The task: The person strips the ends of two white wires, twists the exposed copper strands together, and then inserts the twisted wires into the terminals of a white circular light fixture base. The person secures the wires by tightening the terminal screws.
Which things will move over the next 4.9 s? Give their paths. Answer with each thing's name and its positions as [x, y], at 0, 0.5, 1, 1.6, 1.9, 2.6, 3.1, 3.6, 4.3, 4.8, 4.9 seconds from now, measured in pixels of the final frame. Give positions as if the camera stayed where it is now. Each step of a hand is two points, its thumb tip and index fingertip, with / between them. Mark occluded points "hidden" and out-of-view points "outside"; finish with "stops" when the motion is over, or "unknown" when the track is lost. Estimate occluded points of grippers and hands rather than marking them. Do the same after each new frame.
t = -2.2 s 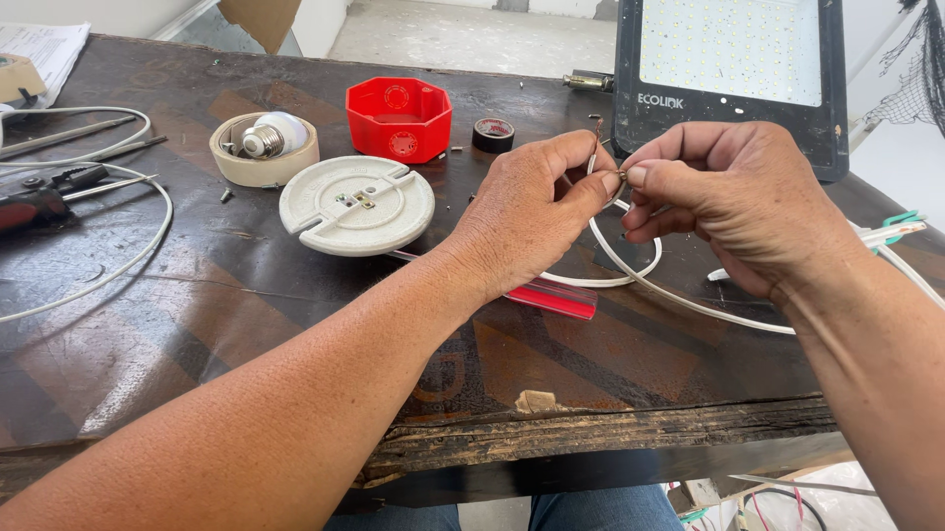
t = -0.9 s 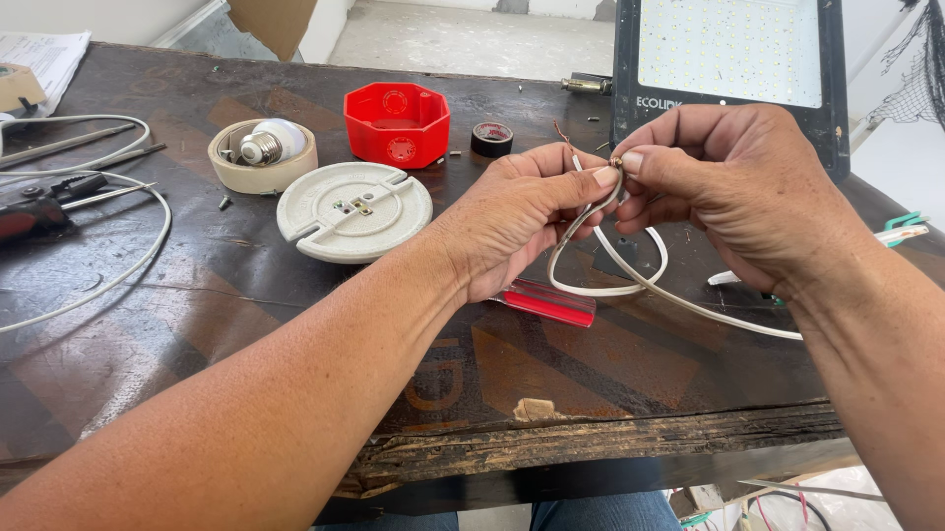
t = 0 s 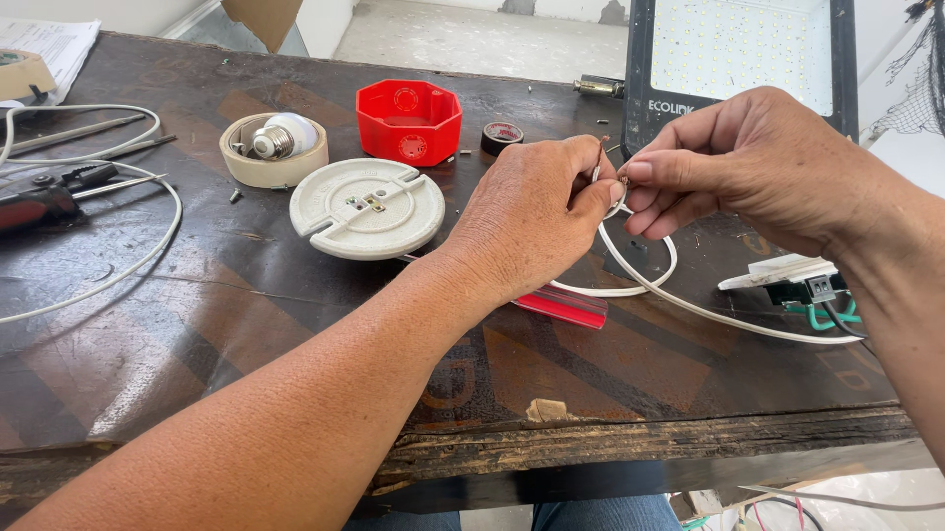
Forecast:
white two-core wire: [605, 292] [608, 291] [605, 293] [595, 280] [591, 270] [588, 277] [548, 239] [555, 252] [553, 244] [545, 259] [545, 258]
left hand: [620, 187]/[603, 200] [605, 200]/[599, 199] [599, 187]/[597, 189] [560, 152]/[593, 173] [555, 141]/[586, 162] [556, 161]/[582, 183] [510, 111]/[523, 125] [490, 128]/[495, 141] [502, 100]/[519, 97] [531, 119]/[545, 121] [532, 124]/[548, 128]
right hand: [650, 163]/[641, 187] [619, 178]/[620, 188] [611, 182]/[616, 176] [608, 166]/[597, 176] [631, 149]/[612, 147] [593, 168]/[581, 169] [564, 238]/[556, 230] [504, 179]/[499, 163] [506, 187]/[493, 176] [522, 206]/[524, 186] [530, 205]/[536, 187]

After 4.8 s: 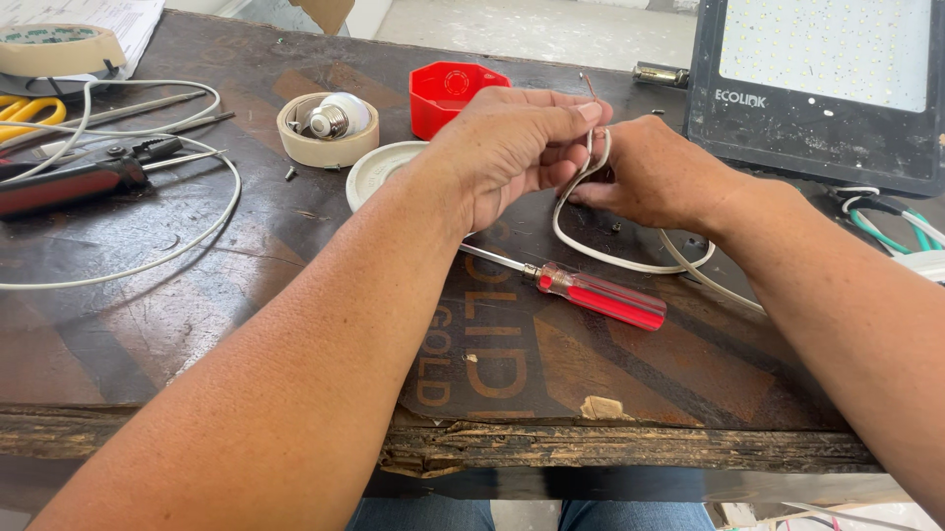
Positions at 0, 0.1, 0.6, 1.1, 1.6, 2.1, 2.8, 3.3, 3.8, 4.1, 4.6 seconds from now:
white two-core wire: [596, 255] [595, 254] [604, 259] [604, 261] [607, 264] [605, 263] [614, 259] [613, 261] [611, 261] [609, 265] [617, 269]
left hand: [592, 110]/[604, 112] [592, 116]/[606, 119] [591, 130]/[600, 123] [601, 129]/[598, 121] [609, 135]/[609, 132] [604, 134]/[599, 135] [601, 127]/[600, 128] [605, 119]/[606, 138] [606, 125]/[608, 142] [611, 136]/[613, 148] [626, 145]/[620, 150]
right hand: [572, 200]/[574, 180] [580, 199]/[586, 181] [631, 119]/[628, 125] [626, 126]/[625, 122] [633, 123]/[624, 125] [629, 130]/[617, 126] [636, 116]/[628, 113] [628, 121]/[624, 117] [632, 130]/[624, 123] [643, 125]/[632, 110] [643, 131]/[648, 135]

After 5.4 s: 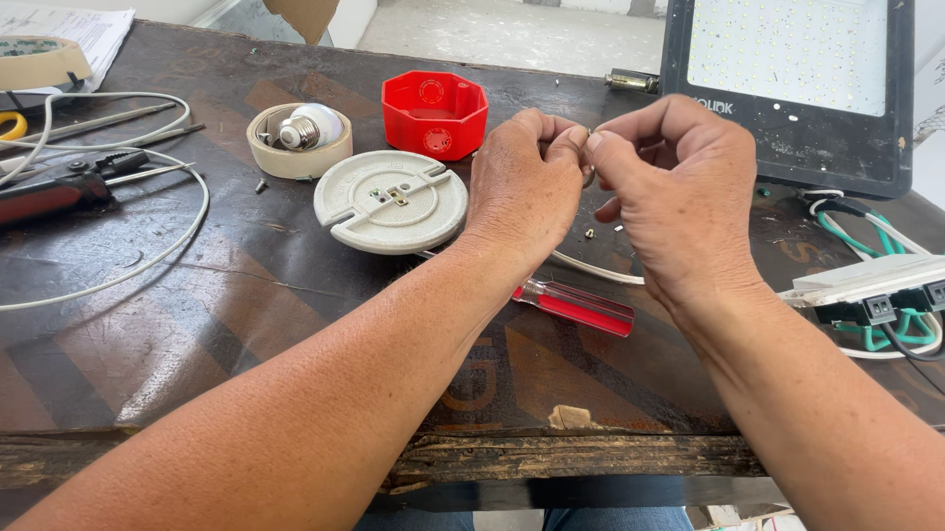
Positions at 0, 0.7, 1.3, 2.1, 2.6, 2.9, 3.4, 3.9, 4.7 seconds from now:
white two-core wire: [591, 268] [596, 273] [592, 272] [613, 264] [617, 267] [614, 265] [617, 267] [603, 274] [616, 263]
left hand: [578, 130]/[577, 145] [601, 141]/[609, 148] [605, 161]/[604, 177] [615, 110]/[605, 119] [613, 130]/[605, 130] [622, 137]/[617, 131] [628, 155]/[621, 151] [608, 152]/[606, 171] [605, 111]/[597, 110]
right hand: [593, 135]/[598, 146] [613, 158]/[621, 163] [628, 183]/[637, 180] [656, 130]/[634, 146] [655, 128]/[641, 156] [655, 106]/[647, 170] [642, 135]/[648, 165] [620, 159]/[631, 150] [643, 121]/[625, 146]

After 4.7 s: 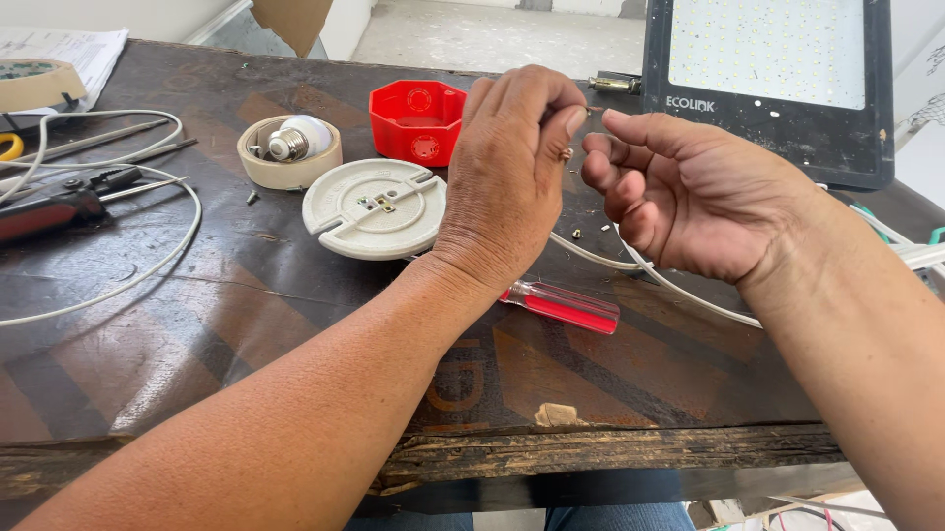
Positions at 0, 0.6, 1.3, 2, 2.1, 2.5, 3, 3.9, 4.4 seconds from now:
white two-core wire: [598, 260] [598, 257] [599, 264] [587, 263] [586, 265] [583, 273] [591, 277] [600, 290] [600, 285]
left hand: [579, 111]/[571, 110] [598, 122]/[588, 113] [597, 117]/[616, 130] [584, 118]/[597, 142] [596, 118]/[610, 147] [599, 142]/[600, 170] [598, 140]/[598, 164] [608, 159]/[614, 170] [609, 146]/[612, 150]
right hand: [619, 119]/[603, 145] [628, 123]/[619, 142] [612, 127]/[623, 128] [611, 130]/[616, 104] [611, 129]/[612, 113] [616, 147]/[613, 139] [625, 157]/[620, 153] [635, 163]/[631, 153] [638, 141]/[629, 136]

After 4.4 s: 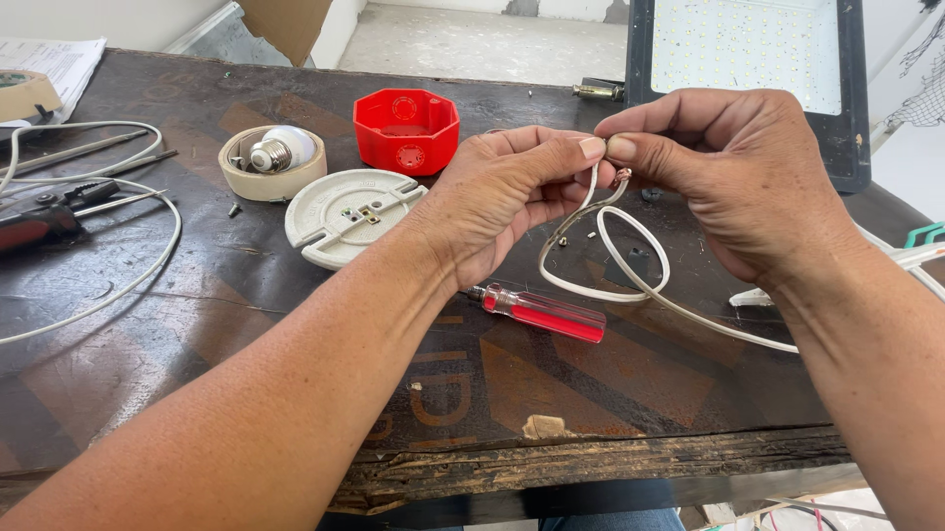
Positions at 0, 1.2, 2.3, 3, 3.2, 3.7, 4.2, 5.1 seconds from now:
white two-core wire: [585, 291] [585, 280] [577, 273] [567, 264] [565, 267] [585, 274] stops
left hand: [591, 151]/[595, 154] [592, 146]/[596, 149] [549, 118]/[560, 134] [524, 123]/[536, 139] [525, 123]/[537, 135] [525, 106]/[536, 111] [557, 134]/[556, 137] [551, 140]/[549, 160]
right hand: [620, 145]/[612, 139] [618, 140]/[618, 146] [601, 140]/[589, 127] [537, 199]/[549, 187] [536, 175]/[543, 173] [569, 156]/[578, 167] [574, 158]/[589, 167] [567, 146]/[563, 151]

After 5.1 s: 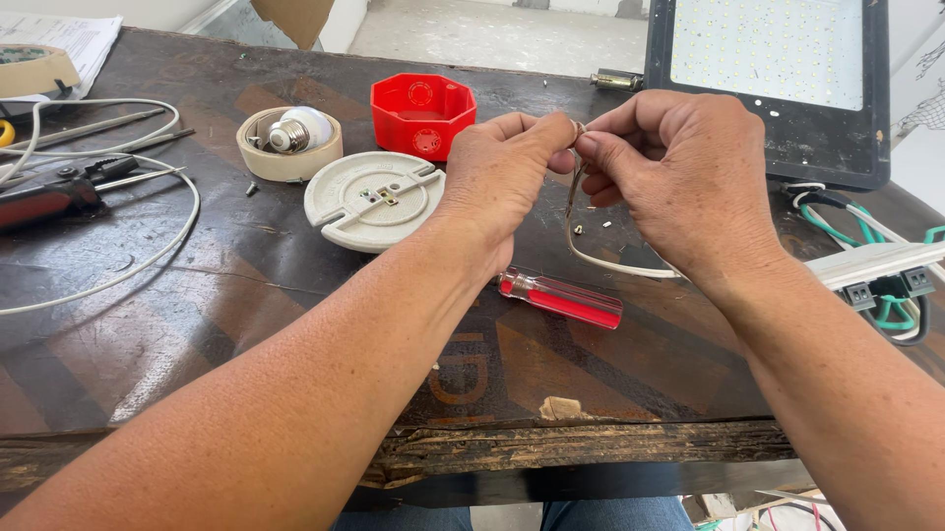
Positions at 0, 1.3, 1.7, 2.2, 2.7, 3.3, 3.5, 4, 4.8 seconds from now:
white two-core wire: [602, 264] [613, 285] [589, 264] [576, 267] [606, 279] [598, 279] [597, 275] [600, 274] [595, 254]
white round light fixture base: [376, 199] [376, 199] [376, 199] [376, 199] [458, 220] [473, 226] [475, 223] [476, 210] [468, 201]
left hand: [572, 131]/[568, 151] [588, 162]/[571, 180] [540, 139]/[532, 159] [409, 162]/[374, 99] [501, 292]/[445, 127] [497, 161]/[497, 157] [471, 165]/[484, 158] [456, 282]/[507, 126] [460, 298]/[504, 88]
right hand: [588, 137]/[584, 142] [585, 167]/[602, 179] [571, 176]/[576, 153] [547, 203]/[545, 199] [584, 218]/[577, 213] [582, 234]/[577, 222] [577, 236]/[577, 225] [586, 228]/[581, 215] [582, 205]/[580, 191]

